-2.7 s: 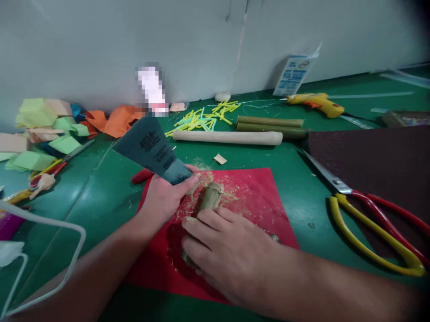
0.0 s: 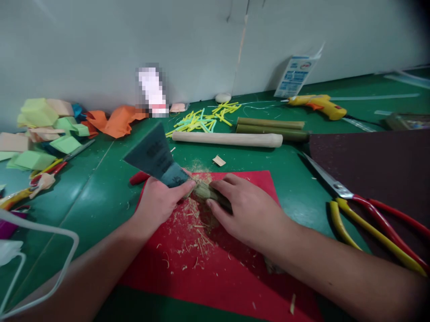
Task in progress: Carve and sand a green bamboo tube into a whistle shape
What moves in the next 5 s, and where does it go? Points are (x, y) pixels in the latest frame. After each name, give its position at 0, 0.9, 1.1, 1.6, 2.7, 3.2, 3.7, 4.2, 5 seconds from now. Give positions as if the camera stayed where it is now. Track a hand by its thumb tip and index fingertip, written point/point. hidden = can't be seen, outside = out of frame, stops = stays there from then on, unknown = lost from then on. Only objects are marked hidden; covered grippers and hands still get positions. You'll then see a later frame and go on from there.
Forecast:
brown sandpaper strip with blue backing: (157, 158) (171, 179) (165, 177) (171, 207) (189, 239) (167, 176) (148, 177) (145, 164) (147, 153)
left hand: (194, 179)/(190, 179) (199, 187)/(187, 198) (195, 186)/(182, 207) (193, 180)/(189, 185) (190, 194)/(198, 190) (187, 181)/(185, 181) (188, 191)/(186, 190) (193, 184)/(192, 183) (198, 182)/(192, 179)

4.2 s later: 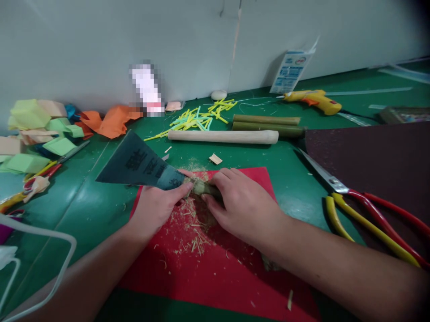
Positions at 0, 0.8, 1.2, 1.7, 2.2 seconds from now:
brown sandpaper strip with blue backing: (140, 165) (141, 153) (151, 151) (143, 148) (140, 157)

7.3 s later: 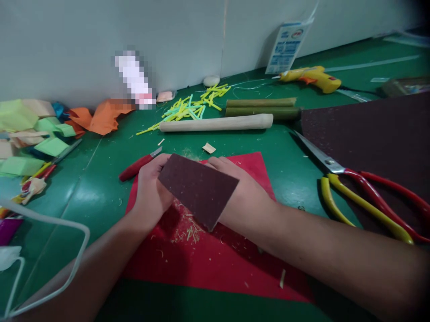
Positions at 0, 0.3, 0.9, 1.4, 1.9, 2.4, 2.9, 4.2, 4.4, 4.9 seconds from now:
brown sandpaper strip with blue backing: (199, 188) (151, 174) (125, 163) (117, 159) (108, 154) (124, 189) (135, 158) (151, 181) (154, 186) (130, 184)
right hand: (199, 184)/(200, 187) (202, 185)/(203, 181) (202, 184)/(201, 180) (201, 185)/(203, 180) (200, 185)/(205, 182) (200, 186)/(204, 182) (201, 185)/(204, 182) (205, 188)/(208, 186) (207, 188)/(207, 184) (212, 187)/(209, 181)

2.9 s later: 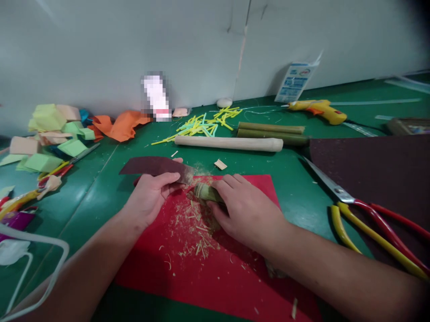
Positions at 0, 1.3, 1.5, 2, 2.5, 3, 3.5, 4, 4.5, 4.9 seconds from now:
brown sandpaper strip with blue backing: (155, 167) (167, 191) (169, 196) (148, 191) (145, 187) (144, 189) (142, 192) (142, 200) stops
left hand: (181, 174)/(182, 163) (177, 194)/(188, 189) (184, 196)/(194, 192) (193, 204)/(208, 190) (198, 203)/(205, 196) (198, 198)/(207, 192) (199, 196)/(205, 191) (200, 195)/(204, 191) (201, 192)/(204, 193) (206, 202)/(207, 187)
right hand: (212, 200)/(215, 197) (216, 203)/(218, 201) (218, 203)/(218, 199) (224, 202)/(221, 196) (216, 200)/(220, 200) stops

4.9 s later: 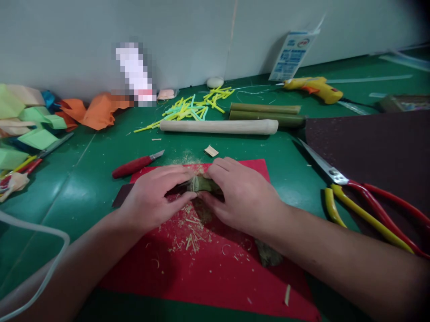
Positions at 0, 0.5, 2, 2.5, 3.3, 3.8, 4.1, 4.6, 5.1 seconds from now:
brown sandpaper strip with blue backing: (123, 195) (126, 191) (124, 188) (120, 189) (163, 198) (163, 198) (121, 192) (162, 192) (166, 198)
left hand: (196, 193)/(197, 176) (194, 195)/(193, 183) (185, 195)/(194, 182) (183, 195)/(190, 185) (181, 196)/(190, 189) (183, 197)/(190, 189) (184, 199)/(188, 195) (181, 195)/(187, 182) (186, 197)/(192, 187)

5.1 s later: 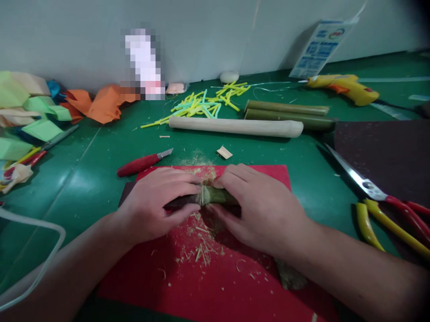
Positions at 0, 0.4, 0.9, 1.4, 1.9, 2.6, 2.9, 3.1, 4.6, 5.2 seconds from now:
brown sandpaper strip with blue backing: (175, 203) (176, 202) (177, 200) (129, 195) (126, 195) (128, 197) (128, 195) (128, 195) (126, 196) (171, 200)
left hand: (197, 203)/(204, 193) (200, 201)/(204, 194) (198, 200)/(204, 190) (195, 202)/(202, 196) (196, 197)/(204, 188) (199, 202)/(206, 191) (197, 199)/(208, 192) (196, 200)/(206, 188) (196, 201)/(204, 194) (191, 196)/(201, 190)

